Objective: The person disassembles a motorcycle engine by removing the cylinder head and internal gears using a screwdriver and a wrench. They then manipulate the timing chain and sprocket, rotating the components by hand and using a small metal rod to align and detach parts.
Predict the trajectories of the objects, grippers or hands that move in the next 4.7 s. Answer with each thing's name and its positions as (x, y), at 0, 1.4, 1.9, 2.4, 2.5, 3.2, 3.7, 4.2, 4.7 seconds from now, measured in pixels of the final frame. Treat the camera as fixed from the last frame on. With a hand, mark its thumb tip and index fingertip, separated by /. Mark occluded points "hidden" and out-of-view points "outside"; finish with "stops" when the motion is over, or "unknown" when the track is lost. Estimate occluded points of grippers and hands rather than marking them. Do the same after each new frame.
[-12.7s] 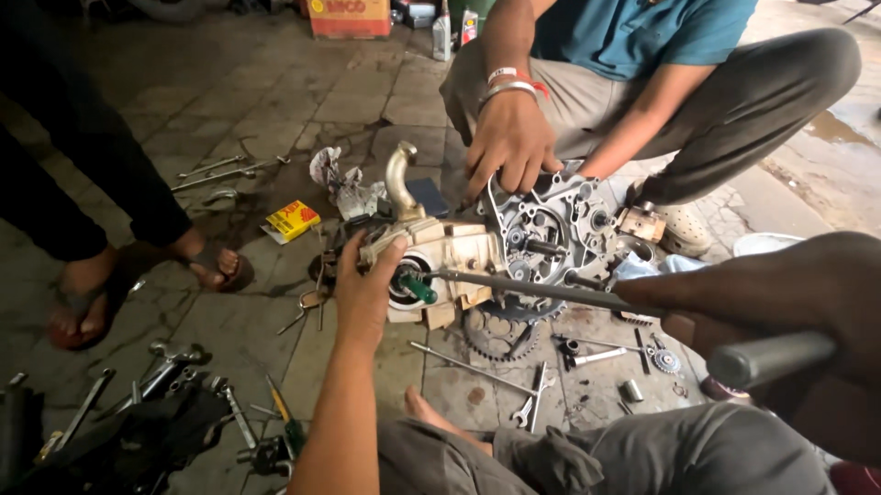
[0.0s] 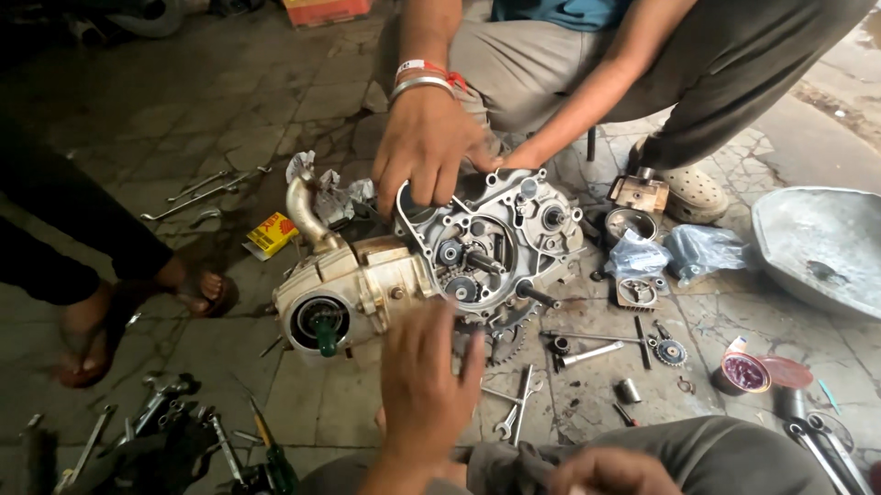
small green-handled screwdriver: (325, 333) (325, 333) (325, 333) (325, 333) (325, 333) (335, 340) (368, 345) (376, 355) hidden
left hand: (483, 339)/(457, 304) (358, 391)/(268, 379) (326, 329)/(267, 287) (304, 327)/(270, 286) (304, 326)/(271, 286) (306, 325)/(277, 289) (306, 325)/(276, 291) (309, 327)/(280, 294) (313, 327)/(286, 293)

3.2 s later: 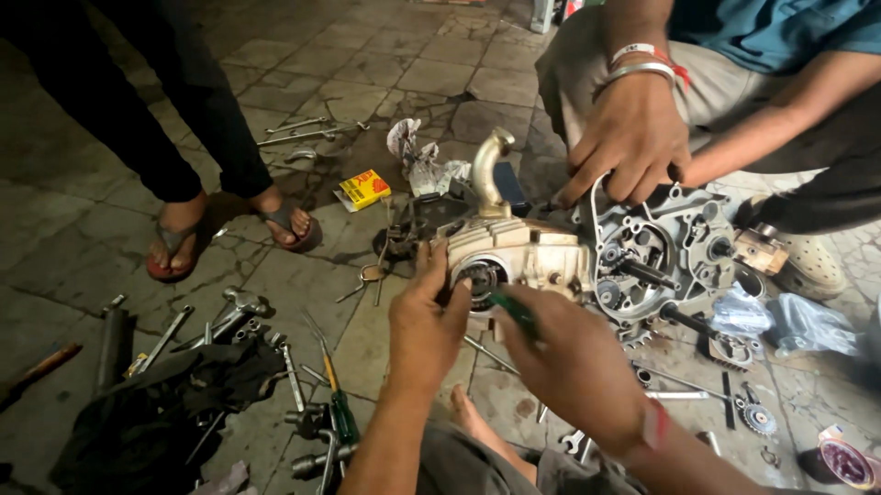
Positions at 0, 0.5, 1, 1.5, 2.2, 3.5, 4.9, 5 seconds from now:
small green-handled screwdriver: (512, 308) (544, 322) (549, 334) hidden hidden hidden hidden hidden
right hand: (493, 329)/(496, 299) (544, 339)/(553, 311) (546, 362)/(552, 325) (658, 492)/(658, 461) (639, 298)/(645, 262) (620, 279)/(615, 212) stops

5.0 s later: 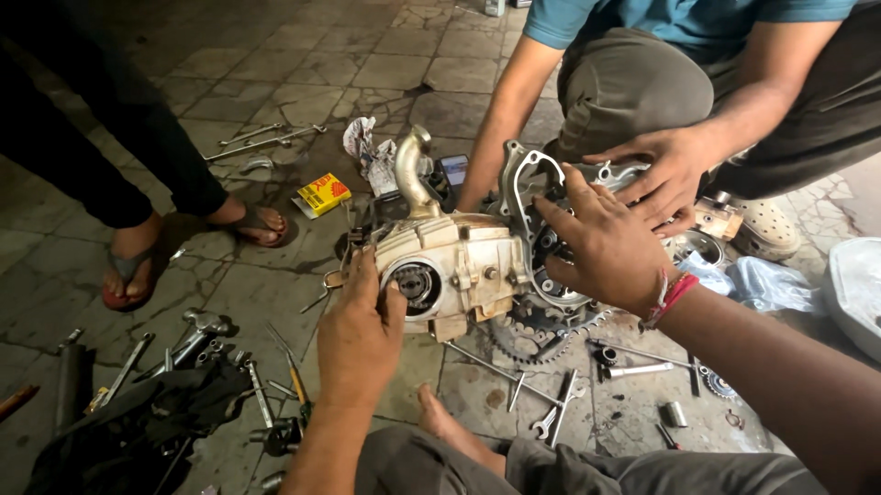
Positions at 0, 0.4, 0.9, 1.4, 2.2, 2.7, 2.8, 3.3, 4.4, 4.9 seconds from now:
left hand: (395, 286)/(370, 248) (392, 290)/(369, 252) (392, 290)/(366, 250) (392, 287)/(368, 248) (391, 286)/(369, 247) (394, 290)/(371, 245) (395, 291)/(372, 247) (393, 290)/(370, 250) (395, 293)/(373, 248) (393, 295)/(350, 255)
right hand: (552, 268)/(538, 197) (550, 265)/(538, 196) (549, 264)/(537, 199) (447, 337)/(435, 302) (415, 312)/(392, 269) (415, 359)/(398, 293) (405, 350)/(396, 290) (409, 342)/(403, 309) (402, 351)/(403, 319) (409, 334)/(412, 303)

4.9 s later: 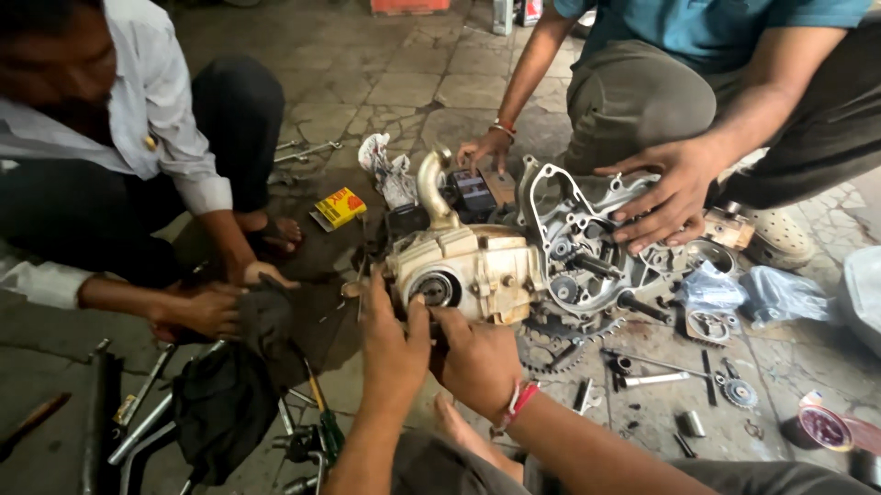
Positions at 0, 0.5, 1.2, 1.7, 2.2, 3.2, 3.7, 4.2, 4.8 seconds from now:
right hand: (434, 341)/(437, 310) (427, 344)/(433, 324) (454, 297)/(459, 275) (431, 284)/(423, 244) (429, 278)/(424, 243) (433, 280)/(428, 240) (432, 278)/(428, 245) (445, 305)/(425, 242) (446, 309)/(418, 240)

